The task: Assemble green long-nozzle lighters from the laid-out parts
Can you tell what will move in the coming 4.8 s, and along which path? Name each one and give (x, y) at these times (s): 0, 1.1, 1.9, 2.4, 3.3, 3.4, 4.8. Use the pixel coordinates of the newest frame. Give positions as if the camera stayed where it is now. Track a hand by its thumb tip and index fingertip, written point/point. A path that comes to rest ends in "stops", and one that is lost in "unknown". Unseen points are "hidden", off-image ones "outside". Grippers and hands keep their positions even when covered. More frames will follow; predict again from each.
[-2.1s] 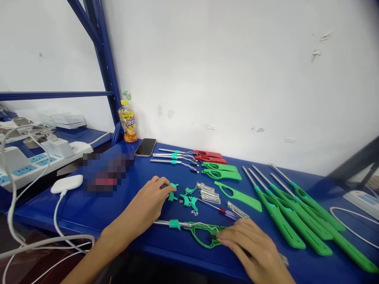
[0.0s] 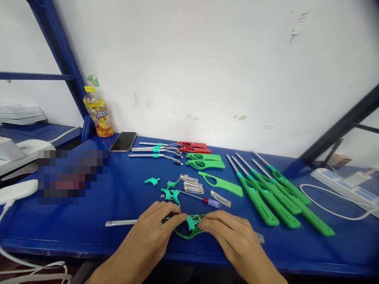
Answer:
clear lighter fuel tank: (221, 199) (221, 199) (221, 199) (221, 199) (221, 199) (221, 199) (200, 200)
left hand: (169, 217)/(189, 217) (188, 227)/(189, 225) (159, 223)/(171, 207) (165, 217)/(171, 225) (171, 195)/(173, 205) (172, 200)/(174, 209) (175, 194)/(178, 198)
right hand: (209, 226)/(199, 227) (207, 231)/(206, 238) (213, 208)/(212, 200) (181, 204)/(178, 200) (224, 191)/(219, 192) (220, 192)/(215, 191) (201, 205)/(194, 201)

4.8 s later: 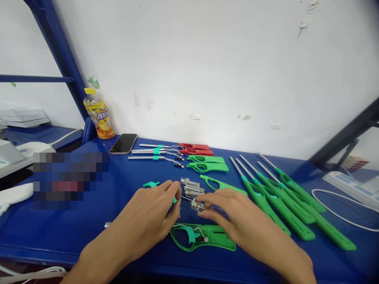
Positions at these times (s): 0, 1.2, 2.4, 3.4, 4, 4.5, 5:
clear lighter fuel tank: (201, 207) (199, 194) (203, 195) (197, 210) (212, 202) (202, 215) (200, 219)
small metal valve lever: hidden (194, 188) (196, 189) (193, 198) hidden hidden hidden
left hand: (174, 200)/(177, 204) (187, 189)/(197, 188) (184, 187)/(195, 194) (183, 187)/(190, 196) (185, 207)/(199, 204) (185, 237)/(191, 225) (194, 243)/(192, 226)
right hand: (202, 213)/(195, 208) (205, 201)/(198, 201) (204, 203)/(196, 193) (195, 215)/(204, 220) (212, 214)/(212, 214) (207, 224)/(205, 227) (205, 220)/(208, 229)

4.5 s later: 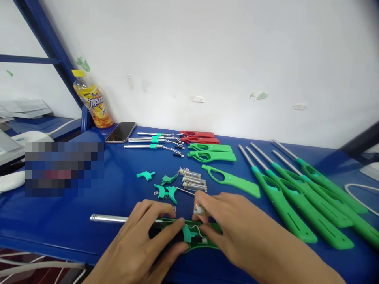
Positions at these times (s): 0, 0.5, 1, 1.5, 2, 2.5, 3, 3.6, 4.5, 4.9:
open green lighter body with metal nozzle: (185, 230) (183, 232) (181, 231) (180, 232) (180, 233) (180, 233) (178, 233) (182, 240) (187, 234) (188, 236)
clear lighter fuel tank: (200, 211) (197, 215) (202, 225) (208, 264) (218, 251) (218, 254) (224, 270) (224, 259) (206, 225) (203, 225)
left hand: (177, 236)/(185, 222) (186, 245)/(185, 224) (184, 244)/(176, 245) (183, 247)/(181, 228) (184, 244)/(184, 234) (188, 245)/(183, 231) (188, 244)/(181, 233) (186, 221)/(197, 223) (186, 224)/(196, 229) (185, 223)/(195, 230)
right hand: (205, 221)/(202, 226) (203, 216)/(205, 229) (210, 217)/(206, 235) (211, 232)/(203, 246) (200, 228)/(206, 251) (197, 228)/(202, 251) (198, 227)/(215, 267) (202, 227)/(220, 265) (209, 223)/(207, 236) (208, 223)/(205, 234)

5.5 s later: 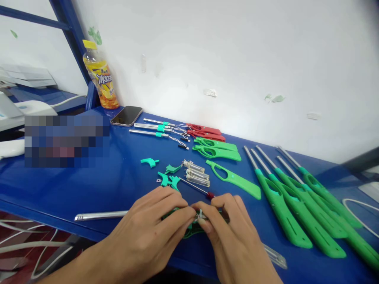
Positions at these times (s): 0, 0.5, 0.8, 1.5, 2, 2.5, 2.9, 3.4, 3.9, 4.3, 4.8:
open green lighter body with metal nozzle: (189, 225) (187, 223) (187, 223) (187, 221) (182, 219) (183, 224) (179, 217) (180, 217) (180, 218) (178, 217) (176, 217)
teal plastic trigger: (191, 226) (190, 223) (190, 223) (190, 222) (190, 222) (191, 227) (185, 220) (185, 220) (186, 220) (182, 219) (180, 220)
clear lighter fuel tank: (204, 215) (206, 211) (205, 213) (204, 210) (208, 207) (211, 207) (209, 209) (208, 208) (207, 210) (207, 212) (211, 213)
left hand: (192, 214)/(200, 221) (186, 208)/(196, 213) (186, 206)/(196, 214) (175, 211)/(192, 206) (153, 210)/(164, 213) (149, 211)/(166, 218) (148, 208)/(160, 207) (160, 212)/(172, 205) (153, 213)/(179, 205) (146, 206)/(175, 205) (146, 203)/(177, 206)
right hand: (208, 218)/(196, 206) (211, 213)/(204, 210) (210, 217)/(203, 213) (210, 213)/(201, 206) (210, 210)/(202, 205) (212, 209)/(204, 204) (209, 209)/(203, 207) (209, 210)/(203, 206) (209, 210)/(203, 204) (205, 214)/(198, 208) (209, 215)/(199, 206)

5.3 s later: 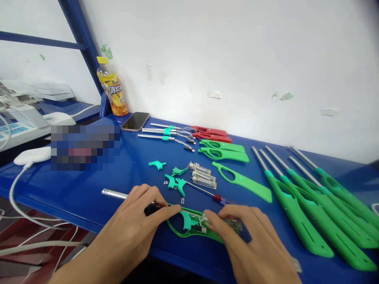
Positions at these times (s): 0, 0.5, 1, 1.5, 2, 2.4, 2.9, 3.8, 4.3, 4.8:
right hand: (226, 225)/(207, 214) (216, 222)/(206, 211) (224, 226)/(204, 210) (231, 231)/(208, 214) (231, 223)/(210, 211) (236, 229)/(211, 211) (236, 228)/(211, 211) (234, 230)/(206, 212) (235, 233)/(207, 213) (235, 235)/(208, 212)

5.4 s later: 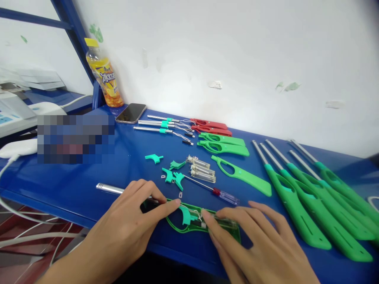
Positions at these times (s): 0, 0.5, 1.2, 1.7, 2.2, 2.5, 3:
open green lighter body with metal nozzle: (182, 214) (182, 216) (176, 211) (167, 209) (171, 211) stops
teal plastic trigger: (187, 215) (187, 218) (185, 216) (176, 213) (181, 216) stops
clear lighter fuel tank: (221, 222) (219, 220) (214, 219) (214, 219) hidden hidden hidden
green lighter cover shell: (243, 175) (243, 175) (238, 172) (261, 181) (183, 216) stops
left hand: (152, 205)/(183, 204) (151, 203)/(181, 203) (148, 205)/(169, 195) (134, 199)/(155, 192) (145, 205)/(163, 195) (146, 205)/(166, 198) (143, 204)/(165, 200)

